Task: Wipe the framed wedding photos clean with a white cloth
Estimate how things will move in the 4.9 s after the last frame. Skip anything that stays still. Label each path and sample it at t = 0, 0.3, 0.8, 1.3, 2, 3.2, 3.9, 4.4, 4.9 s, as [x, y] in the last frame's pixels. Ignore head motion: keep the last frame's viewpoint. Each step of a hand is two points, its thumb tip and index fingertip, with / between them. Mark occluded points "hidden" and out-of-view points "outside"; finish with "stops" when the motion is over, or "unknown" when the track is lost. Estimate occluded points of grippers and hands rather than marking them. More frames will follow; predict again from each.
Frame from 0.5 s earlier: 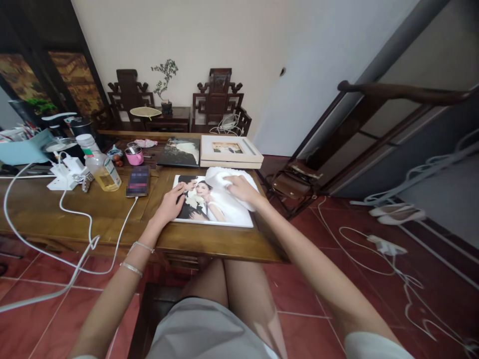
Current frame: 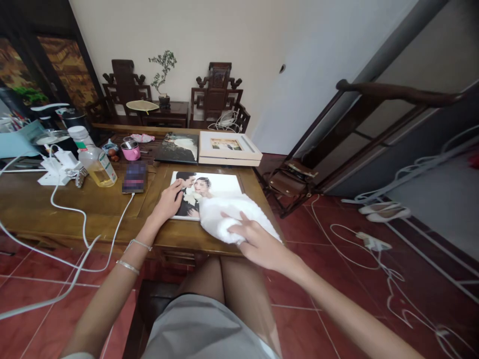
white cloth: [231, 218] [218, 186] [220, 214] [208, 179] [211, 179] [205, 176] [231, 206] [238, 196] [232, 190]
right hand: [242, 240]/[222, 237] [219, 189]/[210, 191] [229, 232]/[213, 234] [206, 191]/[197, 192] [202, 190]/[195, 188] [206, 181]/[198, 182] [241, 224]/[226, 223] [242, 209]/[229, 208] [236, 197]/[226, 198]

